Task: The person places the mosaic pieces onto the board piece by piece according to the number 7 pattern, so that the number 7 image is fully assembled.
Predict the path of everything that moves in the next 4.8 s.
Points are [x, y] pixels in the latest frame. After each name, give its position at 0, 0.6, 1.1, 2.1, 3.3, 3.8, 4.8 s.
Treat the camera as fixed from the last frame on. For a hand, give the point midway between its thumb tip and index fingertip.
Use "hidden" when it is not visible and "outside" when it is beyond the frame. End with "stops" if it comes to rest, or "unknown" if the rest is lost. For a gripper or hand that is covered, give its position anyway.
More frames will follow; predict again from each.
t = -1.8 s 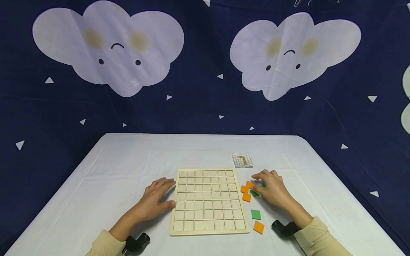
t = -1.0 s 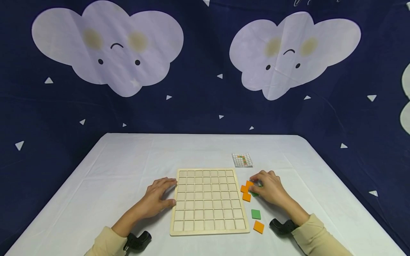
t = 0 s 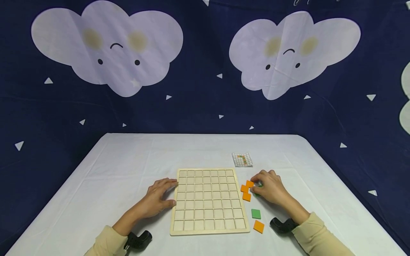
orange square tile: [250, 184] [250, 183] [248, 182] [237, 178] [219, 178] [212, 177] [202, 177]
right hand: [252, 185] [253, 185] [251, 182] [241, 179] [222, 179] [214, 179] [204, 177]

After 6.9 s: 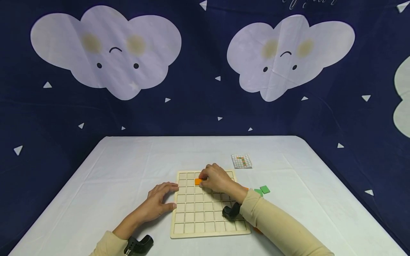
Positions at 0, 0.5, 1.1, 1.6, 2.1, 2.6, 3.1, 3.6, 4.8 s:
right hand: [200, 183] [200, 183] [201, 180] [209, 179] [219, 178] [230, 180] [240, 183] [246, 185] [256, 192]

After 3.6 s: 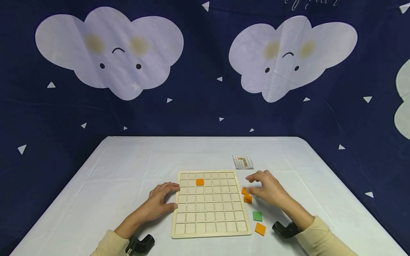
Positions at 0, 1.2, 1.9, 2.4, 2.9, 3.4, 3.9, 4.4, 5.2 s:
green square tile: [259, 192] [259, 192] [259, 192] [260, 193] [260, 193] [255, 191] [247, 188] [239, 185] [225, 182]
right hand: [248, 185] [256, 192] [259, 194] [261, 194] [262, 195] [258, 192] [249, 190] [242, 187] [228, 183]

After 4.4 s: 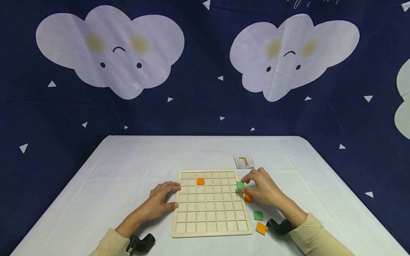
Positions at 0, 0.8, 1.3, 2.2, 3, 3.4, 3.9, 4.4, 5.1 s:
green square tile: [240, 185] [226, 181] [220, 180] [213, 179] [210, 178] stops
right hand: [243, 187] [229, 183] [222, 182] [214, 180] [211, 179] stops

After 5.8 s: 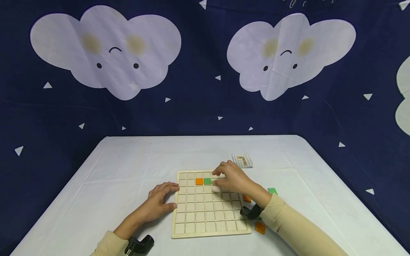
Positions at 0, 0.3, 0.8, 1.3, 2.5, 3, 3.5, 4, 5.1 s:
orange square tile: [247, 199] [247, 199] [247, 199] [247, 199] [247, 199] [247, 199] [247, 198] [248, 198] [243, 192]
right hand: [213, 179] [219, 180] [229, 184] [240, 189] [250, 198] [251, 200] [251, 200] [251, 199] [247, 192]

